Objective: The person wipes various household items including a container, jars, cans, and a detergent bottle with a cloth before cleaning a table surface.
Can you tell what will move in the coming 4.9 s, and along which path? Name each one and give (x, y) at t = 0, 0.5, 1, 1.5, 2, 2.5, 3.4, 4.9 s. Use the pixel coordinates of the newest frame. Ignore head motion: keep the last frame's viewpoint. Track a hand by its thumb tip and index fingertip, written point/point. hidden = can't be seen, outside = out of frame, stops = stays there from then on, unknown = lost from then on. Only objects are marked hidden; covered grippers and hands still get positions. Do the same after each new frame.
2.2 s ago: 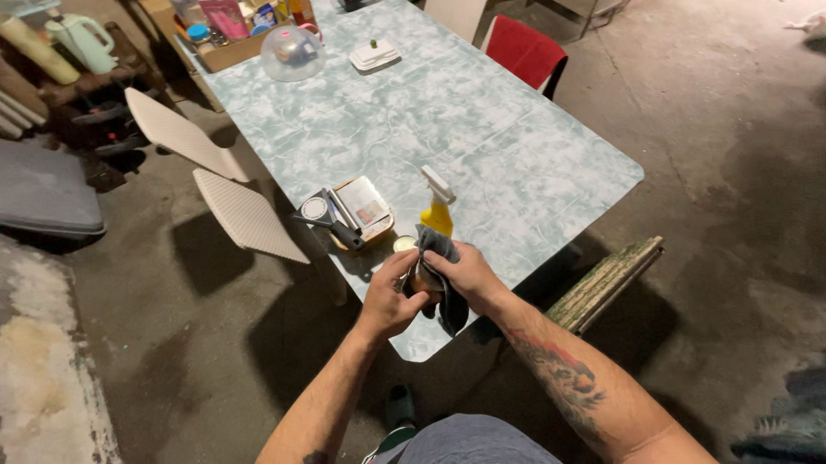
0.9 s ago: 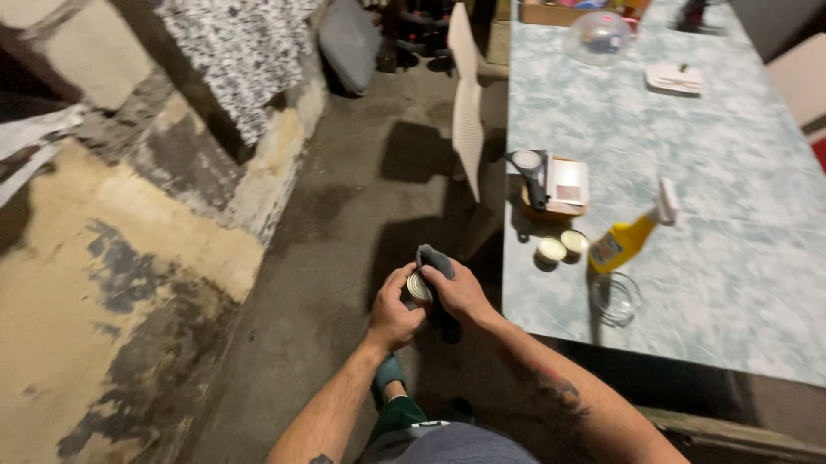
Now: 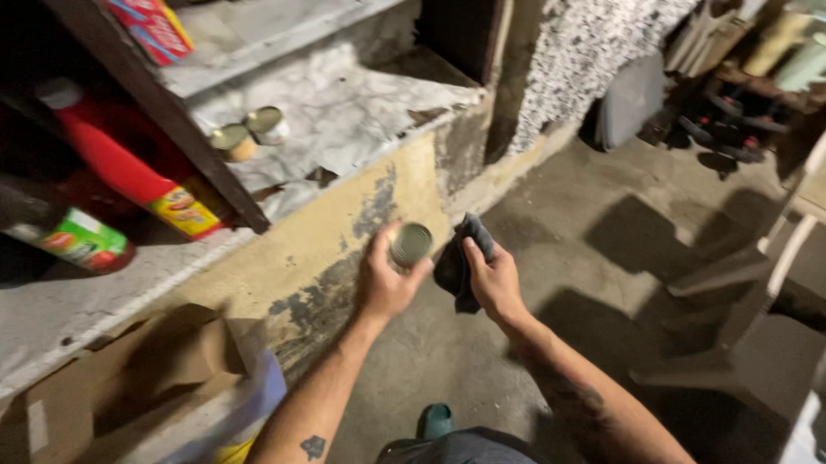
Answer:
dark gray cloth: (462, 262) (434, 255) (468, 247) (620, 338) outside outside outside outside
small tin can: (410, 245) (341, 204) (272, 164) hidden hidden hidden hidden hidden
left hand: (426, 258)/(399, 224) (302, 162)/(270, 133) (435, 199)/(433, 180) (628, 331)/(636, 318) (757, 461)/(764, 455) outside/(747, 463) outside/(810, 458) outside
right hand: (466, 239)/(461, 238) (434, 236)/(429, 237) (475, 236)/(467, 231) (614, 343)/(627, 325) outside outside outside outside

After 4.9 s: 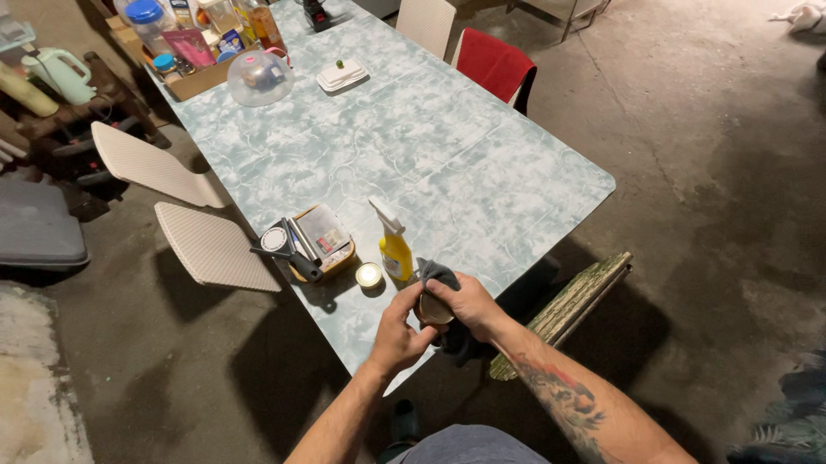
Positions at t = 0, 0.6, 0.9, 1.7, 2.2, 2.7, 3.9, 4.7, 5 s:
dark gray cloth: (445, 290) (425, 293) (411, 287) (410, 285) (419, 290) (414, 324) outside outside outside
small tin can: (434, 308) (410, 311) (391, 311) (384, 315) (399, 326) (403, 356) outside outside hidden
left hand: (438, 326)/(428, 284) (426, 329)/(409, 287) (421, 319)/(391, 284) (408, 317)/(384, 287) (411, 334)/(396, 286) (431, 350)/(394, 308) outside outside unknown
right hand: (431, 283)/(427, 289) (410, 283)/(407, 287) (402, 291)/(395, 282) (398, 282)/(393, 280) (411, 281)/(399, 282) (408, 339)/(396, 309) outside outside outside

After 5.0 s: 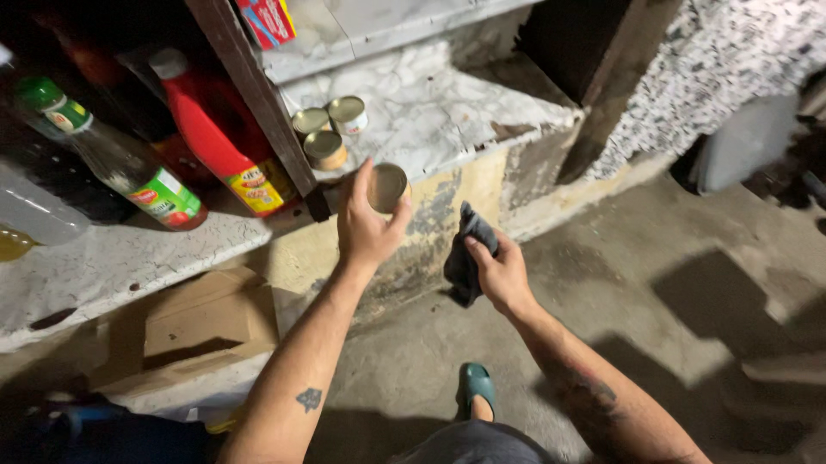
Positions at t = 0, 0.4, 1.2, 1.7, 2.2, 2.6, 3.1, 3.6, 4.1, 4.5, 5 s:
dark gray cloth: (469, 254) (458, 225) (489, 271) (620, 416) outside outside outside outside outside outside outside
small tin can: (386, 188) (361, 138) stops
left hand: (405, 196)/(367, 159) (374, 151)/(346, 120) (485, 258)/(486, 235) (621, 399)/(629, 386) outside outside outside outside outside outside outside
right hand: (470, 240)/(467, 236) (455, 214)/(456, 220) (492, 271)/(484, 251) (621, 418)/(622, 390) outside outside outside outside outside outside outside

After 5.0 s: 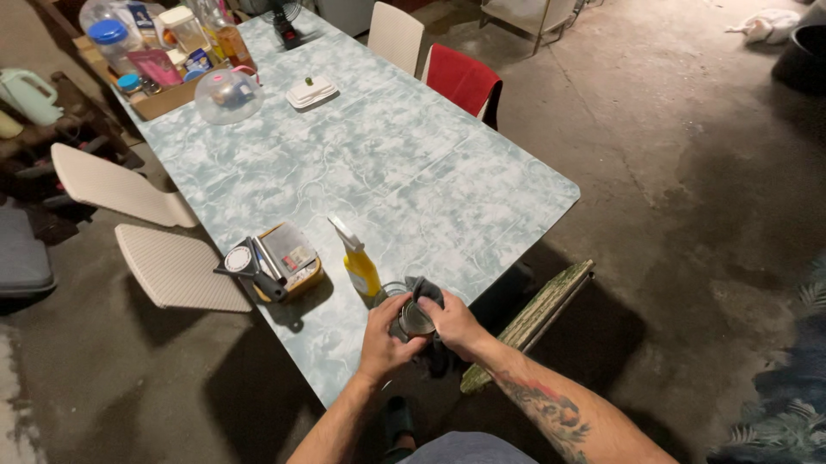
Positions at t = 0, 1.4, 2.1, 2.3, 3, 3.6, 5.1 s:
dark gray cloth: (431, 309) (377, 416) outside outside outside outside outside
small tin can: (416, 318) outside outside outside outside outside hidden
left hand: (423, 339)/(408, 296) (391, 463)/(351, 414) outside outside outside outside unknown
right hand: (421, 298)/(410, 298) (371, 419)/(352, 406) outside outside outside outside outside

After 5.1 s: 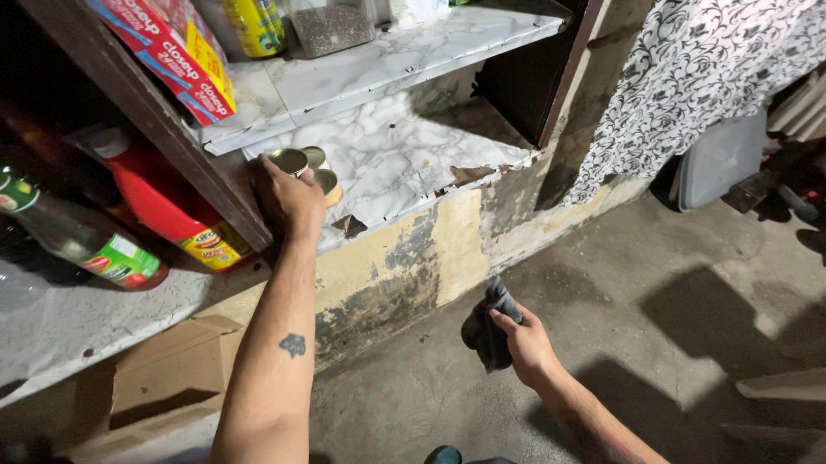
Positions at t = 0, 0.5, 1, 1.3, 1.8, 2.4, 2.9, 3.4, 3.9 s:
dark gray cloth: (490, 324) (512, 340) outside outside outside outside outside outside outside
small tin can: (289, 164) (306, 183) stops
left hand: (311, 168)/(261, 155) (469, 264)/(469, 241) outside outside outside outside outside outside outside
right hand: (495, 311)/(488, 305) (520, 334)/(515, 321) outside outside outside outside outside outside outside

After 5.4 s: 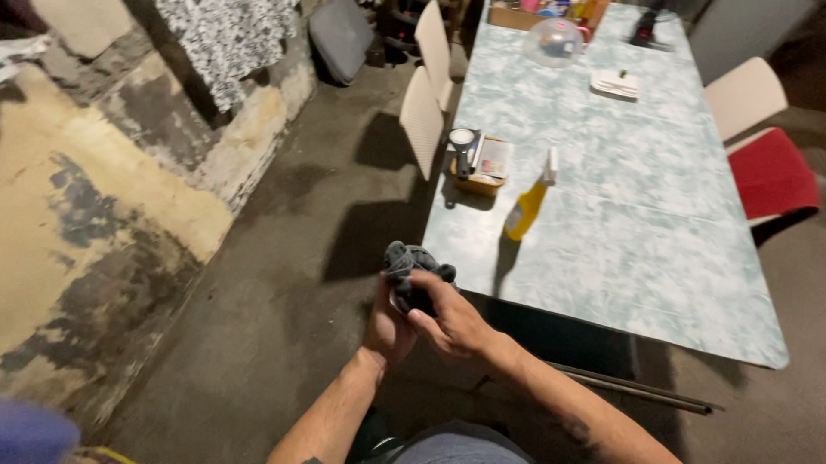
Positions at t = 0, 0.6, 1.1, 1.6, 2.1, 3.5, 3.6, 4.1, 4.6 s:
dark gray cloth: (413, 269) (324, 277) (327, 282) (343, 276) (364, 291) (252, 303) (216, 319) (178, 360) (121, 314)
small clear glass dish: (400, 291) (310, 295) (319, 281) (333, 281) (358, 290) (264, 362) (234, 370) (157, 406) hidden
left hand: (382, 275)/(422, 269) (289, 271)/(337, 265) (292, 265)/(315, 248) (303, 267)/(330, 255) (327, 276)/(340, 262) (248, 343)/(279, 321) (220, 349)/(250, 325) (122, 387)/(172, 345) (113, 323)/(157, 297)
right hand: (415, 316)/(411, 278) (329, 338)/(319, 295) (336, 325)/(329, 307) (363, 310)/(340, 293) (382, 322)/(369, 306) (253, 311)/(235, 307) (224, 332)/(202, 324) (189, 368)/(189, 337) (156, 336)/(128, 312)

